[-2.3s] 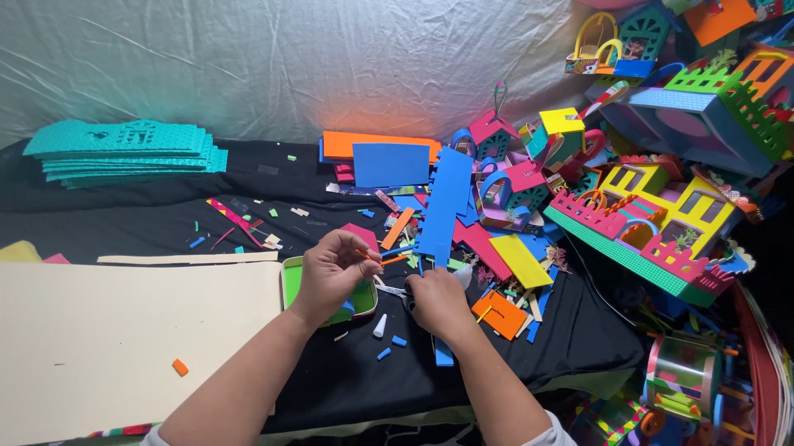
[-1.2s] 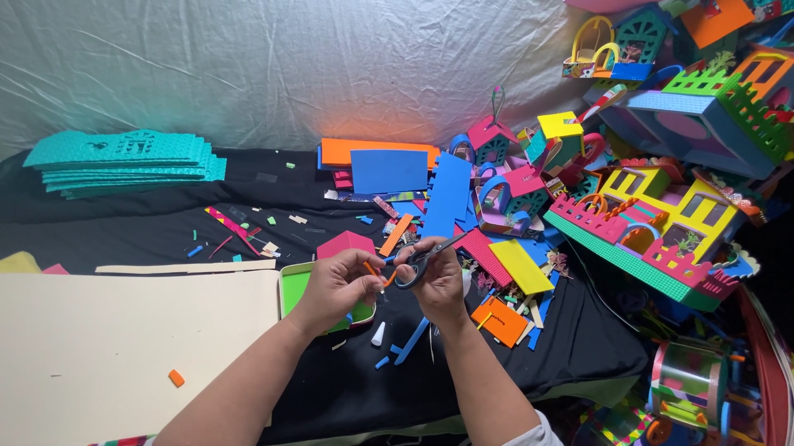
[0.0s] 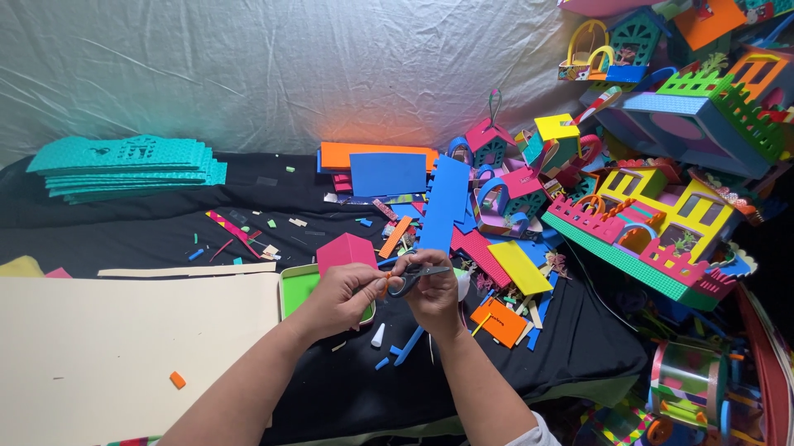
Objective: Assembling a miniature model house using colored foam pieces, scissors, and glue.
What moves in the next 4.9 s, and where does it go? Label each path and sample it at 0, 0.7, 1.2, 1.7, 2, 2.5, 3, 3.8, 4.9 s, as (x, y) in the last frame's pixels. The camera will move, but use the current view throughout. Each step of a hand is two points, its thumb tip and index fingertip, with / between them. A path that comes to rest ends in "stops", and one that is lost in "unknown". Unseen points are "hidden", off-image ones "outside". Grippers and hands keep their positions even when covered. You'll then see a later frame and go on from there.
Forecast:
scissors: (414, 274) (421, 265) (426, 267) (397, 284) (397, 288) (394, 291) (394, 293) (398, 296) (405, 297)
thin orange foam strip: (383, 284) (387, 287) (382, 262) (378, 259) (380, 263) (378, 266) (378, 265) (380, 268) (381, 274)
left hand: (384, 280)/(396, 285) (396, 302)/(398, 275) (381, 271)/(386, 261) (373, 255)/(382, 261) (377, 261)/(385, 270) (377, 265)/(382, 267) (376, 269)/(380, 267) (379, 268)/(383, 268) (379, 269)/(375, 250)
right hand: (391, 282)/(410, 256) (391, 273)/(408, 248) (407, 278)/(418, 236) (377, 304)/(383, 271) (376, 314)/(383, 276) (374, 317)/(381, 279) (375, 317)/(379, 281) (378, 318)/(382, 291) (380, 311)/(384, 277)

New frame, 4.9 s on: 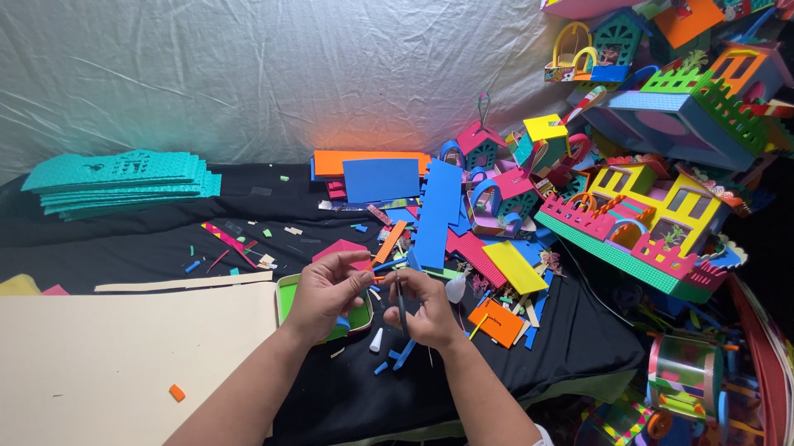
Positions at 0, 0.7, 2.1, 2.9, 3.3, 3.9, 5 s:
scissors: (401, 301) (425, 282) (395, 309) (396, 310) (396, 310) (394, 309) (393, 281)
left hand: (373, 273)/(369, 255) (388, 299)/(386, 276) (384, 281)/(382, 272) (383, 279)/(381, 270) (384, 280)/(382, 272) (385, 282)/(382, 273) (384, 287)/(378, 282)
right hand: (376, 316)/(379, 282) (393, 290)/(409, 267) (376, 319)/(379, 298) (373, 322)/(374, 301) (374, 319)/(376, 302) (371, 319)/(381, 311) (415, 275)/(406, 263)

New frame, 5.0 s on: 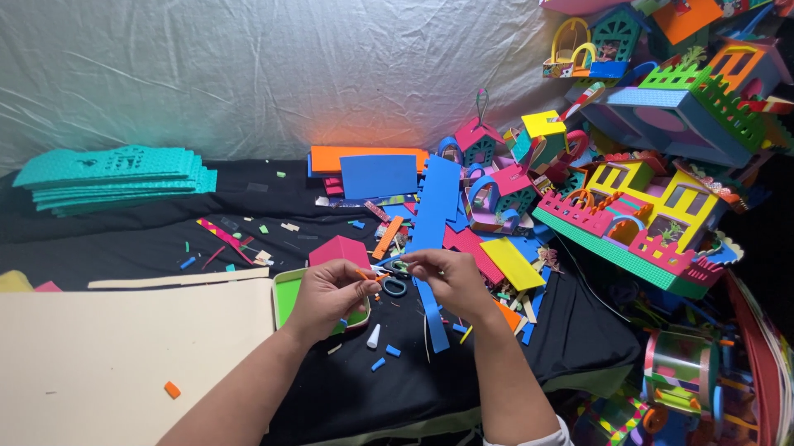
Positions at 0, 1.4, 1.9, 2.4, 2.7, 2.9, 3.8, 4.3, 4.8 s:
scissors: (390, 278) (383, 277) (383, 277) (383, 277) (387, 276) (389, 276) (395, 258) stops
thin orange foam strip: (368, 276) (403, 267) (397, 273) (393, 316) stops
long blue foam strip: (429, 307) (429, 307) (429, 307) (429, 307) (429, 307) (429, 307) (429, 307) (418, 246) (406, 251)
pink-roofed model house on green base: (324, 281) (324, 281) (324, 281) (332, 292) stops
left hand: (380, 284)/(375, 278) (255, 438)/(243, 364) (314, 293)/(299, 240) (320, 319)/(322, 268) (299, 289)/(312, 271) (287, 286)/(306, 276) (290, 258)/(292, 252) stops
right hand: (412, 271)/(403, 259) (406, 267)/(409, 265) (406, 284)/(399, 275) (401, 300)/(394, 294) (394, 289)/(391, 266) (399, 287)/(396, 267) (456, 316)/(441, 311) (417, 270)/(400, 265) (417, 259)/(405, 246)

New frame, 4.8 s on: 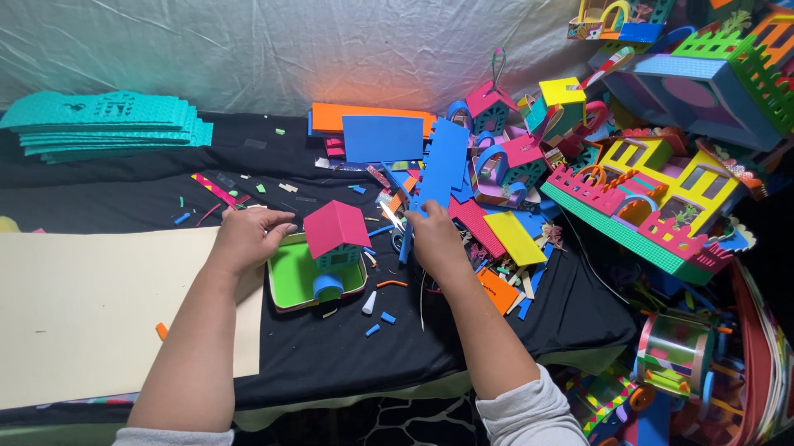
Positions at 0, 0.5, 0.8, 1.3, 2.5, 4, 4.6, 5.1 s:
long blue foam strip: (407, 217) (406, 200) (374, 239) (347, 233) (343, 231) (338, 241) (340, 242) (343, 249)
left hand: (291, 224)/(293, 216) (285, 210)/(288, 206) (336, 239)/(335, 207) (355, 247)/(358, 249) (356, 244)/(359, 232) (330, 230)/(327, 199) (341, 238)/(346, 223) (339, 245)/(350, 216)
right hand: (419, 228)/(406, 214) (410, 206)/(413, 193) (385, 250)/(387, 226) (371, 259)/(366, 252) (356, 269)/(360, 258) (353, 272)/(352, 258) (358, 268)/(349, 272) (359, 272)/(351, 282)

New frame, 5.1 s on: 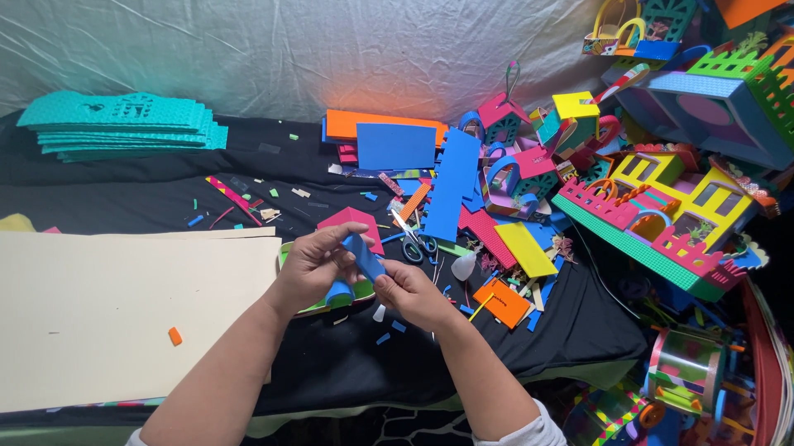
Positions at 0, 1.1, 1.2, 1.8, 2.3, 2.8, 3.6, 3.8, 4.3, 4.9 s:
thin orange foam strip: hidden hidden hidden hidden hidden hidden (394, 285) (399, 284) (413, 280) (392, 268)
long blue foam strip: (365, 258) (368, 265) (367, 264) (365, 263) (369, 262) (382, 290) (376, 286) stops
left hand: (355, 252)/(367, 224) (373, 290)/(386, 263) (377, 286)/(388, 267) (381, 277)/(386, 275) (377, 276)/(383, 271) (377, 266)/(382, 260) (377, 263)/(375, 258) stops
right hand: (372, 279)/(364, 289) (375, 285)/(371, 296) (372, 285)/(369, 296) (370, 284)/(364, 288) (370, 287)/(368, 270) (380, 285)/(385, 279) (404, 290)/(399, 287) (404, 288)/(398, 286) (411, 282)/(408, 267) (392, 278)/(389, 271)

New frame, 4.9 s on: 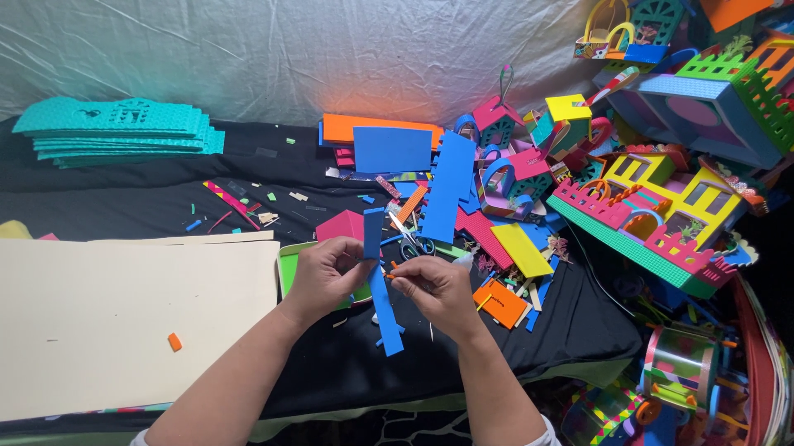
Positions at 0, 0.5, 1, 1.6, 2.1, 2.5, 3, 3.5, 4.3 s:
thin orange foam strip: (392, 269) (387, 271) (385, 269) (388, 273) (391, 276) (394, 278) (428, 278) (427, 282) (403, 291)
long blue foam strip: (378, 282) (380, 279) (378, 262) (394, 267) (396, 276) (382, 302) (400, 320) (410, 324) (436, 339)
left hand: (379, 259)/(374, 255) (376, 260)/(375, 254) (379, 266)/(380, 257) (372, 277)/(383, 260) (374, 279)/(383, 264) (389, 280)/(388, 278) (404, 312)/(404, 284) (402, 299)/(400, 277) (397, 291)/(406, 284)
right hand: (392, 279)/(389, 272) (381, 279)/(386, 269) (380, 280)/(389, 258) (380, 277)/(397, 256) (378, 279)/(397, 253) (395, 290)/(402, 258) (426, 285)/(422, 271) (413, 291)/(413, 285) (394, 296)/(408, 276)

